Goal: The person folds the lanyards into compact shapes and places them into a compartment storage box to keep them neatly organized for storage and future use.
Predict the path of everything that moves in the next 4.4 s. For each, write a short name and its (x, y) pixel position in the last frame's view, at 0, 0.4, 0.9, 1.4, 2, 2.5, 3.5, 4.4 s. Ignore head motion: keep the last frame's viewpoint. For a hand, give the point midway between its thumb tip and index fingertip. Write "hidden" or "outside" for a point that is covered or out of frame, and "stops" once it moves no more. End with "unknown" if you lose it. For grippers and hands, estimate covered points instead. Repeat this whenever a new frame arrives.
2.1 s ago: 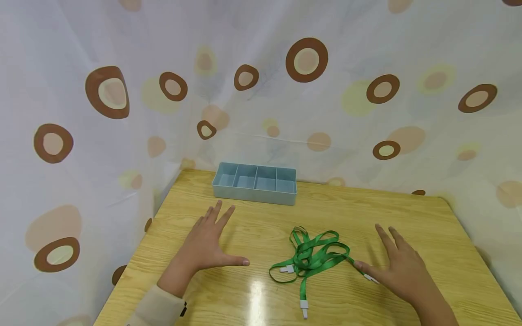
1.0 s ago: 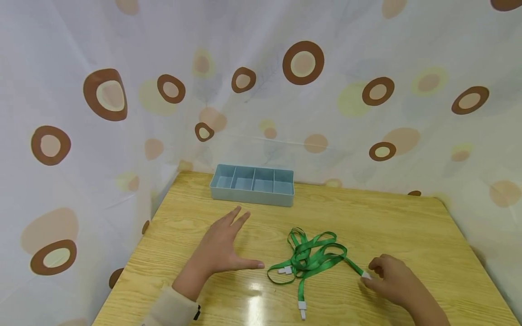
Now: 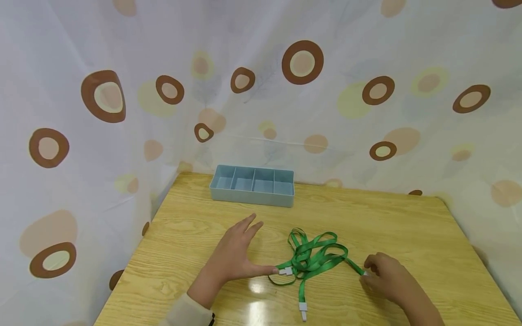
right hand: (363, 270) (362, 270) (363, 273) (362, 271) (355, 265) (338, 258) (328, 261) (325, 260)

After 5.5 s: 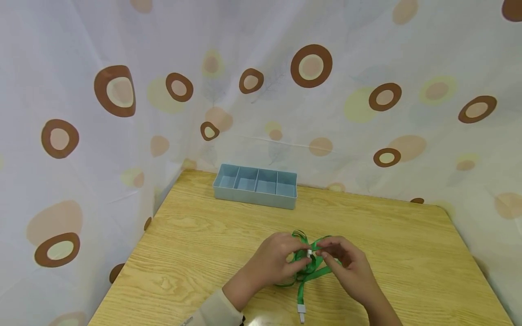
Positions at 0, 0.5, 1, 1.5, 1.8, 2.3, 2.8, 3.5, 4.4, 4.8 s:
green lanyard with white clip: (314, 254) (314, 255) (313, 255) (312, 253) (309, 252) (314, 240) (317, 232) (303, 226) (301, 250) (288, 247)
left hand: (315, 253) (316, 251) (315, 254) (313, 253) (302, 242) (277, 219) (252, 204) (234, 203) (256, 210) (275, 215)
right hand: (324, 247) (310, 253) (312, 257) (310, 260) (312, 254) (334, 249) (360, 248) (389, 248) (368, 221) (319, 211)

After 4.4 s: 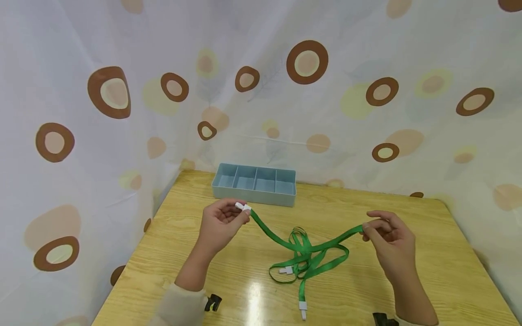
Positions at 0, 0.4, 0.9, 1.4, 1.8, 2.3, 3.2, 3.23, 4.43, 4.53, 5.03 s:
green lanyard with white clip: (300, 248) (288, 245) (276, 240) (273, 240) (273, 237) (277, 238) (263, 225) (263, 224) (272, 224) (274, 227) (281, 239)
left hand: (254, 208) (274, 213) (282, 220) (285, 218) (288, 221) (282, 213) unknown
right hand: (367, 217) (318, 209) (292, 214) (290, 212) (294, 204) (288, 212) (289, 243) (290, 243) (315, 231) (313, 230) (300, 225)

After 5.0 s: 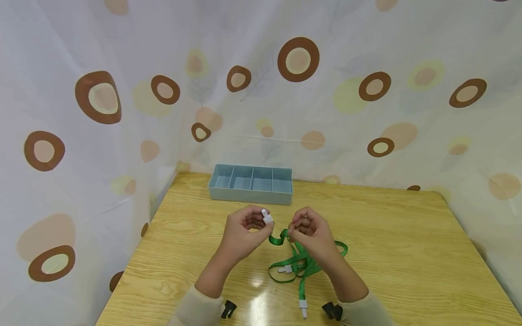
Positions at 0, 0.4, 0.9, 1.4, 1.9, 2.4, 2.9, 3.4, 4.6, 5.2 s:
green lanyard with white clip: (277, 238) (280, 238) (280, 238) (281, 233) (280, 236) (286, 238) (289, 229) (289, 233) (267, 224) (266, 226)
left hand: (277, 218) (285, 225) (286, 225) (286, 227) (285, 226) (286, 223) (288, 226) (289, 226) (269, 206) (268, 206)
right hand: (296, 224) (293, 226) (292, 227) (293, 225) (288, 228) (290, 230) (293, 227) (290, 231) (279, 239) (279, 242)

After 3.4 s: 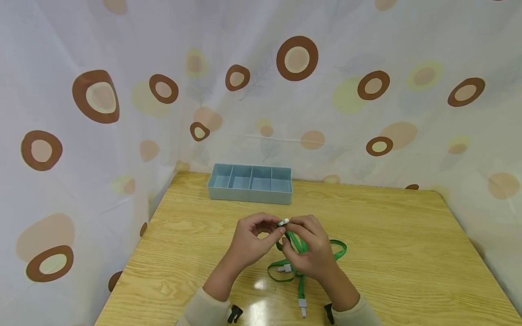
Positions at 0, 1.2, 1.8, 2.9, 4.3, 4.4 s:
green lanyard with white clip: (288, 232) (266, 224) (265, 225) (267, 225) (276, 227) (277, 228)
left hand: (288, 225) (268, 206) (267, 205) (267, 207) (279, 219) (280, 219)
right hand: (289, 230) (278, 238) (278, 241) (277, 247) (283, 236) (283, 235)

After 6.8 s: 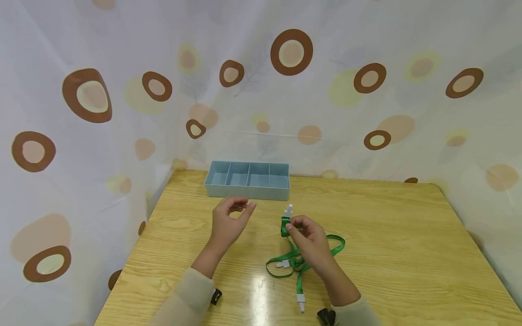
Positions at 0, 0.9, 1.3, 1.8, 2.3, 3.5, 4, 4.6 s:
green lanyard with white clip: (286, 223) (283, 224) (286, 218) (283, 183) (279, 173) (280, 182) stops
left hand: (260, 203) (223, 184) (221, 184) (220, 184) (221, 184) (224, 185) (254, 199) (286, 236)
right hand: (292, 224) (289, 225) (291, 219) (290, 186) (287, 177) (301, 191) (309, 267) (306, 271)

